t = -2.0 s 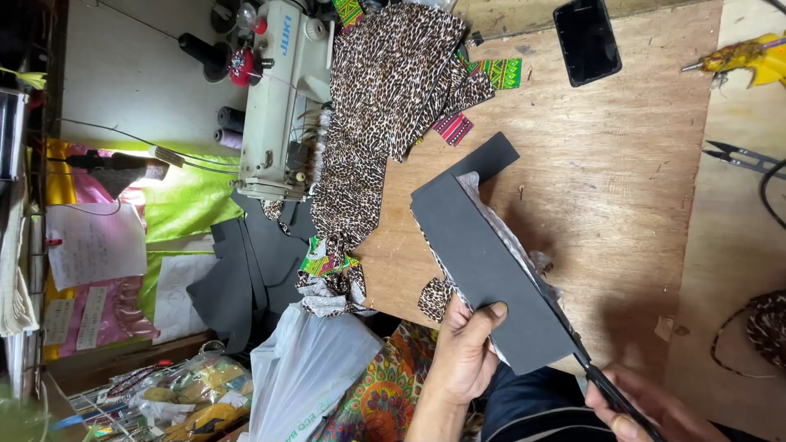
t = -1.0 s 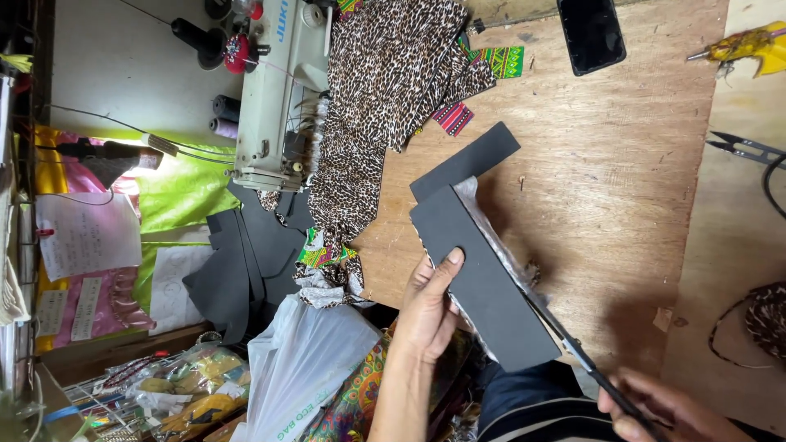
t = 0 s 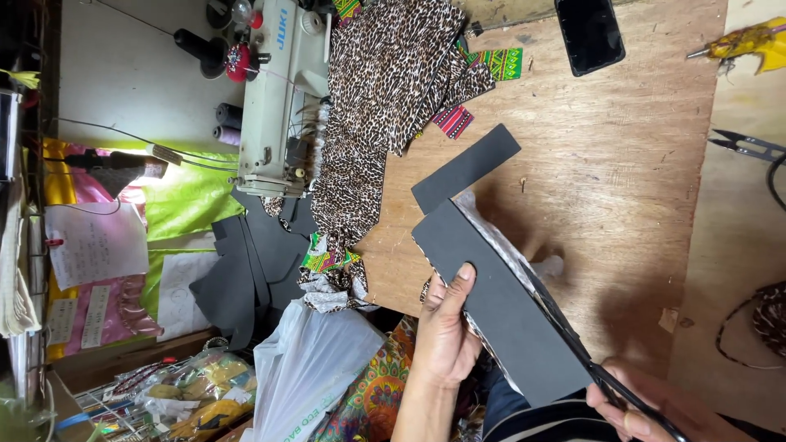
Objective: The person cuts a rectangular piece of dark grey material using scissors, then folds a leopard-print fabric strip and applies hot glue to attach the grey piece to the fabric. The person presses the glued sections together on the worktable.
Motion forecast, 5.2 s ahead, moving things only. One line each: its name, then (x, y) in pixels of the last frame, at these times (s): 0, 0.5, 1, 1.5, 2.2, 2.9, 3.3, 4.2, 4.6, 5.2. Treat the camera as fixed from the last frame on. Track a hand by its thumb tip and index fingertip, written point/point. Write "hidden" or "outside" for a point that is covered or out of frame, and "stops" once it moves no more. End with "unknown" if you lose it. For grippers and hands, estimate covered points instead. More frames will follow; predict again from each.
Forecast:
dark grey panel with leopard-print backing: (501, 302) (519, 312) (524, 322) (538, 342) (525, 328) (511, 323) (537, 342) (541, 352) (548, 359) (557, 365)
large black scissors: (582, 356) (599, 366) (603, 372) (591, 353) (587, 352) (593, 361) (584, 351) (586, 354) (584, 348) (590, 348)
leopard-print fabric strip: (510, 252) (521, 260) (513, 265) (515, 263) (516, 261) (513, 254) (528, 252) (481, 255) (474, 260) (477, 266)
left hand: (468, 270)/(463, 248) (488, 279)/(486, 255) (494, 286)/(490, 263) (509, 300)/(513, 266) (492, 288)/(487, 263) (478, 282)/(475, 263) (502, 297)/(499, 273) (513, 309)/(511, 282) (523, 322)/(521, 299) (541, 336)/(537, 302)
right hand: (631, 421)/(603, 382) (608, 411)/(580, 391) (615, 418)/(609, 362) (614, 400)/(605, 353) (622, 413)/(601, 371) (633, 420)/(615, 427) (624, 407)/(609, 367) (619, 406)/(611, 359) (609, 401)/(591, 358) (625, 402)/(610, 356)

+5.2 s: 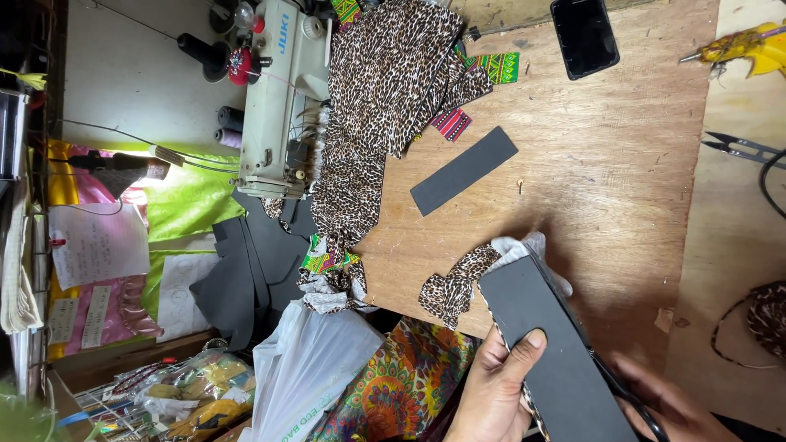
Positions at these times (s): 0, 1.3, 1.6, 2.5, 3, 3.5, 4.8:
dark grey panel with leopard-print backing: (556, 365) (445, 323) (435, 329) (453, 349) (453, 350) (457, 359) (510, 331)
large black scissors: (589, 350) (614, 350) (595, 368) (579, 357) (584, 356) (585, 355) (614, 261)
leopard-print fabric strip: (476, 264) (532, 312) stops
left hand: (540, 335)/(536, 303) (473, 259)/(492, 240) (467, 277)/(489, 239) (493, 307)/(509, 289) (499, 313)/(526, 296) (506, 330)/(513, 326) (574, 313)/(558, 265)
right hand: (625, 403)/(609, 358) (633, 364)/(621, 405) (647, 421)/(639, 440) (635, 434)/(600, 382) (627, 412)/(599, 391) (628, 421)/(600, 400) (586, 334)/(580, 304)

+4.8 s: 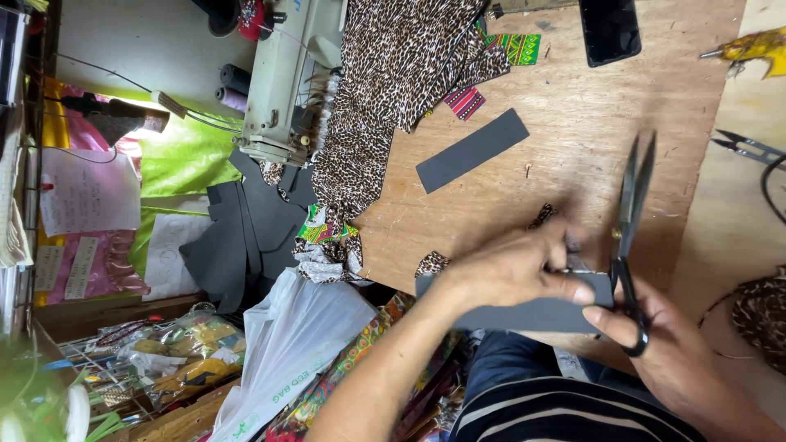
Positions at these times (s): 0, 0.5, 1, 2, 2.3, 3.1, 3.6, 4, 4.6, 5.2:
dark grey panel with leopard-print backing: (516, 307) (534, 208) (579, 166) (468, 120) (486, 125) (502, 130) (521, 148) (549, 167) (545, 181) (540, 195)
large black scissors: (624, 246) (648, 215) (656, 183) (613, 286) (608, 270) (611, 271) (614, 266) (623, 272) stops
left hand: (588, 288)/(571, 244) (552, 227)/(559, 233) (592, 204)/(599, 192) (490, 149)/(494, 133) (506, 155)/(511, 134) (522, 162)/(528, 134) (538, 181)/(544, 155) (564, 199)/(575, 179) (546, 184)/(550, 168) (527, 170)/(526, 149)
right hand: (589, 315)/(585, 286) (591, 273)/(595, 256) (631, 244)/(626, 248) (616, 342)/(610, 334) (628, 335)/(603, 325) (613, 331)/(605, 330) (621, 334)/(606, 333) (626, 327)/(606, 323) (622, 328)/(613, 337) (637, 341)/(605, 334)

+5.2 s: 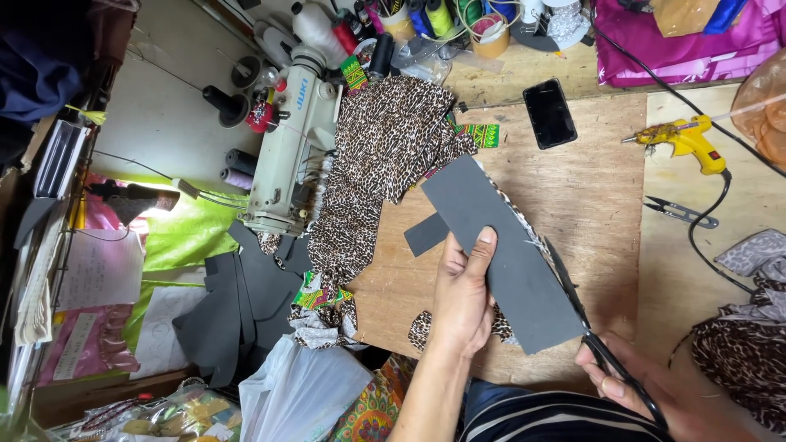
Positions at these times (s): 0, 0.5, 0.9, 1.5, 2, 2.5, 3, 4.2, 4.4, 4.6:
dark grey panel with leopard-print backing: (505, 254) (532, 276) (542, 282) (539, 287) (536, 282) (529, 283) (528, 283) (528, 307) (542, 318) (551, 333)
large black scissors: (582, 319) (592, 322) (598, 323) (593, 323) (596, 327) (593, 335) (592, 337) (582, 329) (587, 328) (589, 331)
left hand: (492, 235)/(490, 218) (518, 252)/(517, 235) (529, 257)/(527, 240) (525, 262)/(523, 243) (524, 261)/(520, 242) (517, 260)/(514, 243) (518, 262)/(515, 246) (511, 252)/(512, 240) (510, 251)/(506, 229) (517, 260)/(513, 241)
right hand: (605, 378)/(579, 375) (596, 365)/(567, 361) (591, 380)/(564, 347) (604, 375)/(583, 352) (598, 374)/(569, 340) (595, 376)/(579, 352) (600, 383)/(582, 358) (593, 383)/(588, 385) (605, 388)/(595, 345) (589, 419)/(591, 342)

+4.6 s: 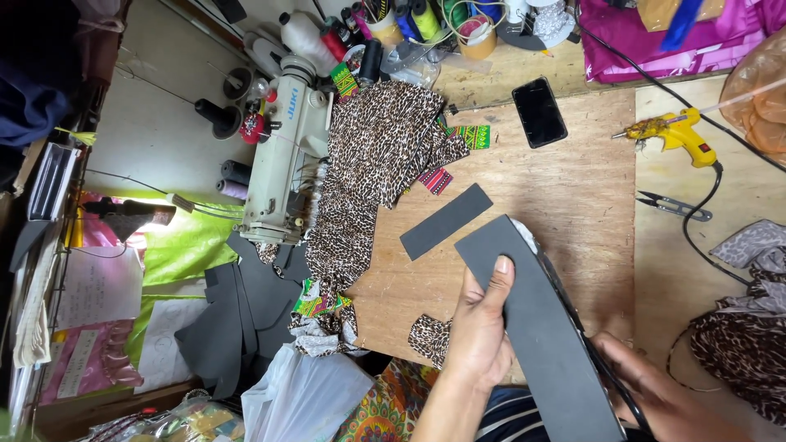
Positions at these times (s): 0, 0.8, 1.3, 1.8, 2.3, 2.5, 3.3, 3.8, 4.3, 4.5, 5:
dark grey panel with leopard-print backing: (540, 334) (552, 353) (550, 362) (442, 309) (440, 303) (450, 296) (501, 298) (377, 149) hidden hidden hidden
large black scissors: (581, 329) (584, 320) (585, 316) (614, 288) (618, 270) stops
leopard-print fabric strip: (432, 339) (432, 339) (432, 339) (432, 339) (432, 339) (432, 339) (432, 339) (432, 339) (432, 339) (390, 290) (391, 315)
thin leopard-print trimming: hidden hidden hidden (558, 268) (558, 268) (558, 268) (558, 268) (558, 268) (558, 268) (558, 268) (630, 347)
left hand: (504, 261)/(501, 243) (529, 284)/(526, 272) (529, 295)/(527, 282) (441, 269)/(463, 253) (455, 272)/(474, 247) (452, 262)/(472, 235) (471, 287)/(461, 293) (374, 171)/(377, 175) (475, 290)/(474, 290) (491, 318)/(491, 319) (484, 306)/(486, 309)
right hand: (584, 417)/(585, 339) (599, 374)/(572, 346) (593, 373)/(570, 352) (615, 337)/(644, 333) (559, 332)/(557, 325) (483, 385)/(478, 343) (538, 345)/(536, 332) (587, 331)/(596, 325) (591, 316)/(606, 319) (573, 288)/(580, 277) (665, 354)/(671, 366)

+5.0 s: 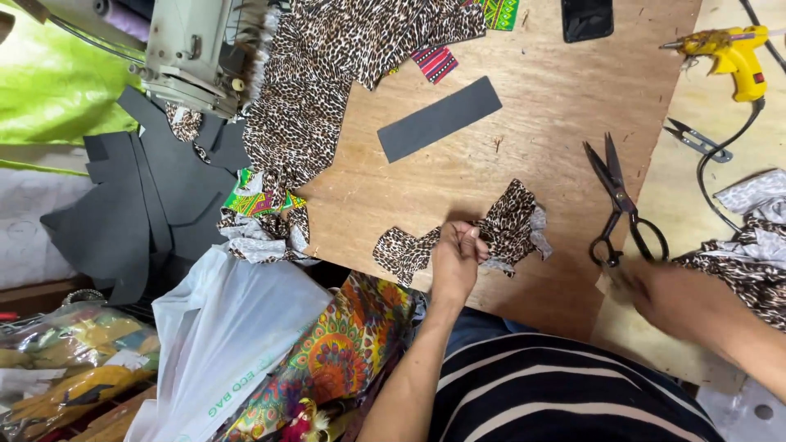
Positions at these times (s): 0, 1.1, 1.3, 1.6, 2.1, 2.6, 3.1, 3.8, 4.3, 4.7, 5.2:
leopard-print fabric strip: (491, 236) (605, 361) (695, 356) outside outside outside (530, 186) (488, 182) (455, 144) (396, 59) (371, 30)
left hand: (474, 228)/(476, 232) (478, 183)/(473, 176) (483, 208)/(479, 183) (465, 187)/(470, 176) (499, 238)/(498, 160) (454, 191)/(457, 177) (448, 241)/(461, 222) (470, 205)/(441, 179) (462, 180)/(461, 179) (422, 121)/(422, 107) (421, 111)/(408, 96)
right hand: (654, 295)/(651, 305) (542, 193)/(531, 198) (586, 154)/(580, 181) (661, 121)/(656, 150) (746, 28)/(747, 64) (692, 61)/(690, 88) (587, 200)/(574, 190) (535, 181)/(548, 166) (543, 161)/(531, 151) (502, 93)/(502, 92) (485, 74)/(486, 64)

